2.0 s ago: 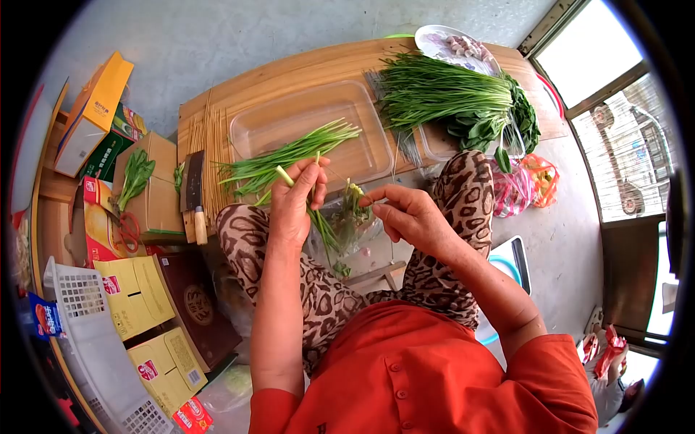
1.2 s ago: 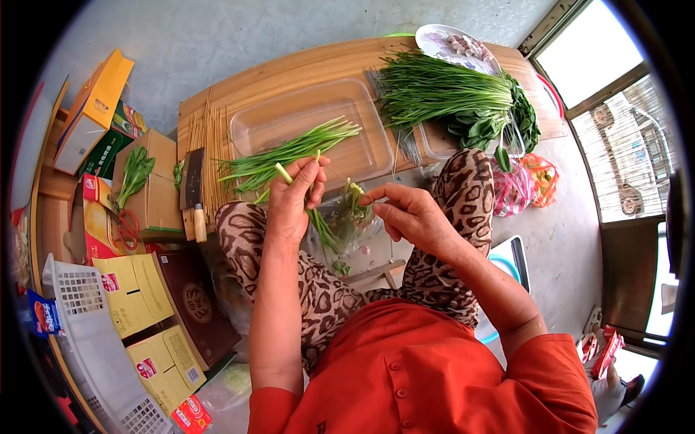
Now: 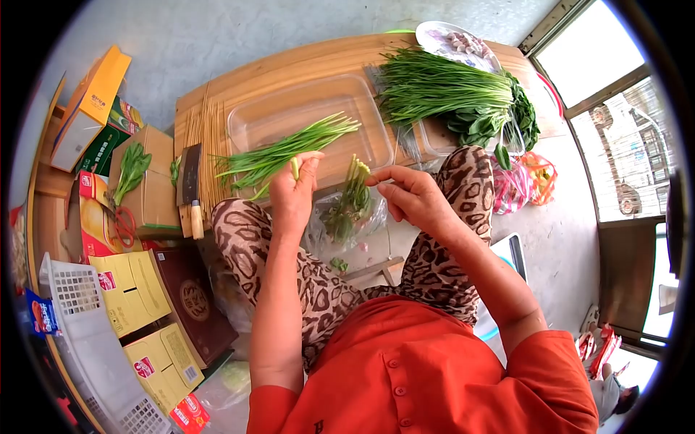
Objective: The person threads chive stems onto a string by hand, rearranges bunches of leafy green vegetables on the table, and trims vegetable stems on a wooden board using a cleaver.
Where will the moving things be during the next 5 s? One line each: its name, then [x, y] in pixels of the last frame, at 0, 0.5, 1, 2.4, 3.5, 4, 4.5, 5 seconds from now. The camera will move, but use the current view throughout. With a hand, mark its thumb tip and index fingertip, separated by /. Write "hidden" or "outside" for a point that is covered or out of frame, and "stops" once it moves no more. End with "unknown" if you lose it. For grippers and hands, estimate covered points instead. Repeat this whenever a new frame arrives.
thin metal skewer threaded with chives: [354, 193] [360, 185] [344, 198] [341, 199] [340, 200] [348, 197] [349, 207] [367, 208]
small bunch of green chives: [296, 179] [304, 192] [305, 192] [307, 200] [307, 174] [336, 174] hidden hidden
left hand: [318, 160]/[323, 158] [290, 152]/[315, 151] [303, 156]/[314, 148] [309, 161]/[316, 153] [314, 165]/[315, 154] [336, 169]/[339, 158] [348, 176]/[352, 174] [364, 189]/[367, 185]
right hand: [383, 189]/[371, 187] [386, 192]/[374, 190] [374, 202]/[361, 201] [369, 205]/[358, 204] [369, 205]/[358, 206] [372, 195]/[360, 198] [384, 195]/[374, 202] [397, 202]/[388, 208]

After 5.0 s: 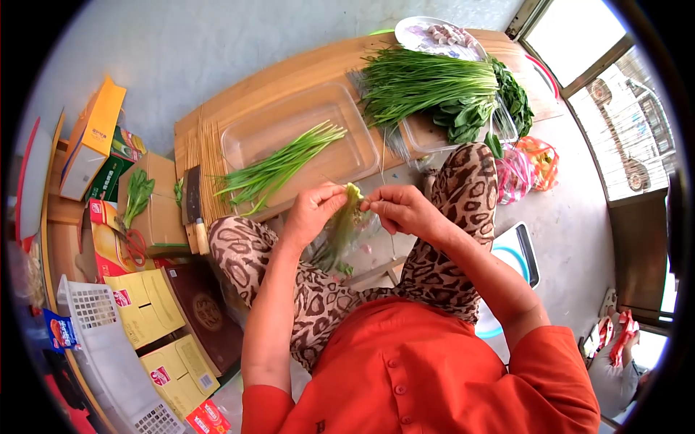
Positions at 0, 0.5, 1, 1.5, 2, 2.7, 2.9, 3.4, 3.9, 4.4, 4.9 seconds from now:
thin metal skewer threaded with chives: [347, 213] [414, 170] [392, 186] [396, 180] [392, 182] [348, 204] stops
small bunch of green chives: hidden hidden hidden [291, 155] [281, 159] [311, 211] [309, 213] [311, 216] stops
left hand: [344, 195]/[348, 190] [329, 147]/[327, 141] [329, 146]/[325, 134] [327, 139]/[325, 135] [275, 117]/[283, 113] [307, 171]/[313, 166] [304, 170]/[311, 166] [304, 171]/[316, 169] [304, 172]/[316, 171] stops
right hand: [374, 205]/[367, 211] [413, 192]/[401, 194] [413, 190]/[402, 194] [411, 189]/[400, 192] [413, 191]/[401, 192] [376, 212]/[365, 213] stops

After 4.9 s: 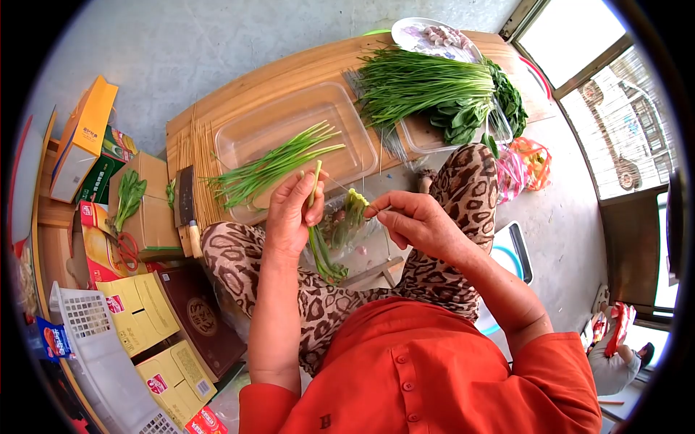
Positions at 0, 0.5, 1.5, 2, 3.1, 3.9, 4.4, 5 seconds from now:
thin metal skewer threaded with chives: [353, 210] [353, 213] [346, 204] [342, 210] [343, 210] [345, 213] [343, 216] [367, 203]
small bunch of green chives: [313, 221] [309, 224] [305, 195] [316, 211] hidden [308, 216] [304, 219] hidden
left hand: [308, 176]/[322, 176] [310, 181]/[323, 183] [306, 172]/[312, 158] [311, 175]/[315, 173] unknown

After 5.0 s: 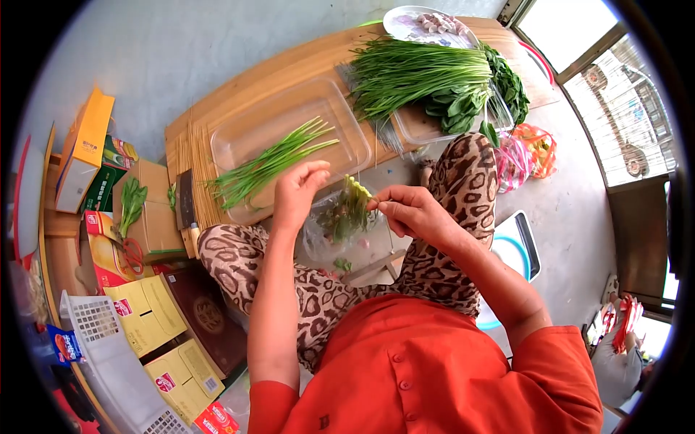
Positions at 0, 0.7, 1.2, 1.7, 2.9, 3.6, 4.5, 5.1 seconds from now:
thin metal skewer threaded with chives: [354, 201] [392, 178] [376, 187] [339, 202] [332, 208] [332, 211] [331, 206] [322, 212]
small bunch of green chives: hidden [286, 152] [299, 187] [305, 220] [303, 227] [294, 229] [293, 210] [297, 211]
left hand: [325, 172]/[329, 168] [324, 152]/[324, 144] [311, 145]/[308, 139] [298, 175]/[300, 171] [291, 180]/[300, 175] [293, 185]/[301, 183] [295, 179]/[303, 167] [290, 181]/[302, 173]
right hand: [381, 206]/[371, 212] [413, 194]/[401, 196] [405, 199]/[392, 202] [369, 213]/[357, 216] [363, 219]/[351, 220] [367, 223]/[357, 227] [365, 212]/[351, 215] [358, 221]/[348, 226]

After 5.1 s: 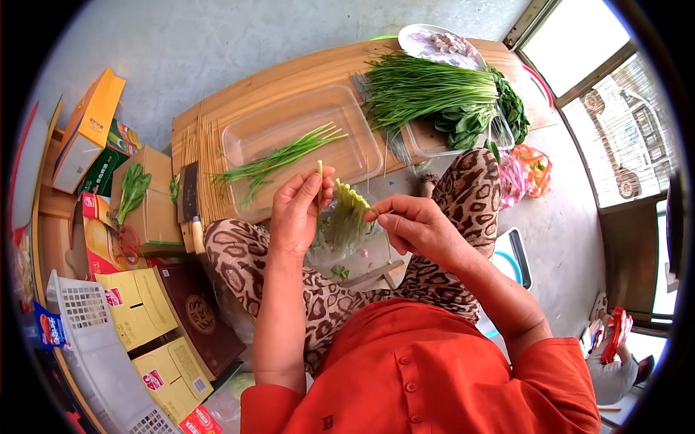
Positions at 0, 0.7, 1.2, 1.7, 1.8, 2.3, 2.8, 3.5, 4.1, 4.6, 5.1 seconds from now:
thin metal skewer threaded with chives: [349, 207] [350, 207] [352, 212] [351, 214] [350, 214] [351, 210] [335, 230] [348, 218] [351, 220] [367, 233] [378, 223]
left hand: [316, 176]/[327, 170] [318, 178]/[327, 171] [320, 184]/[328, 176] [321, 188]/[330, 182] [324, 191]/[333, 186] [345, 199]/[354, 190] [325, 196]/[337, 187] [330, 190]/[339, 189] [318, 186]/[326, 181] [356, 208]/[357, 201] [366, 198]/[373, 188]
right hand: [383, 218]/[371, 223] [384, 219]/[372, 224] [389, 222]/[378, 227] [389, 224]/[377, 230] [388, 223]/[376, 229] [389, 220]/[378, 227] [386, 216]/[376, 225] [371, 210]/[376, 199] [392, 211]/[394, 200] [407, 217]/[407, 213] [407, 212]/[410, 211]

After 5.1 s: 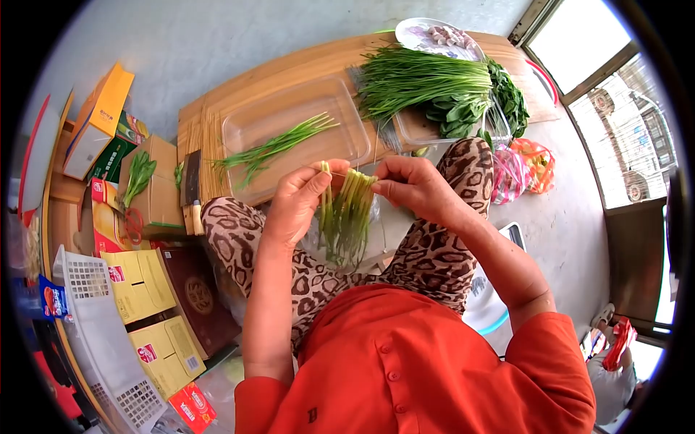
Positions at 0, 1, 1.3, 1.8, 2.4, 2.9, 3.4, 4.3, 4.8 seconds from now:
thin metal skewer threaded with chives: [347, 200] [405, 148] [398, 151] [396, 157] [411, 165] [360, 172] [350, 192] stops
bunch of long green chives: [277, 143] [277, 143] [280, 154] [286, 129] [305, 141] [296, 183] [301, 197] stops
left hand: [334, 174]/[344, 166] [319, 130]/[315, 115] [318, 129]/[317, 121] [316, 109]/[309, 110] [331, 123]/[325, 122] [310, 146]/[310, 137] [306, 157]/[312, 156] unknown
right hand: [376, 189]/[381, 189] [420, 152]/[420, 156] [415, 152]/[415, 157] [414, 158]/[414, 162] [430, 173]/[429, 177] [390, 190]/[386, 175] [379, 204]/[372, 188] stops

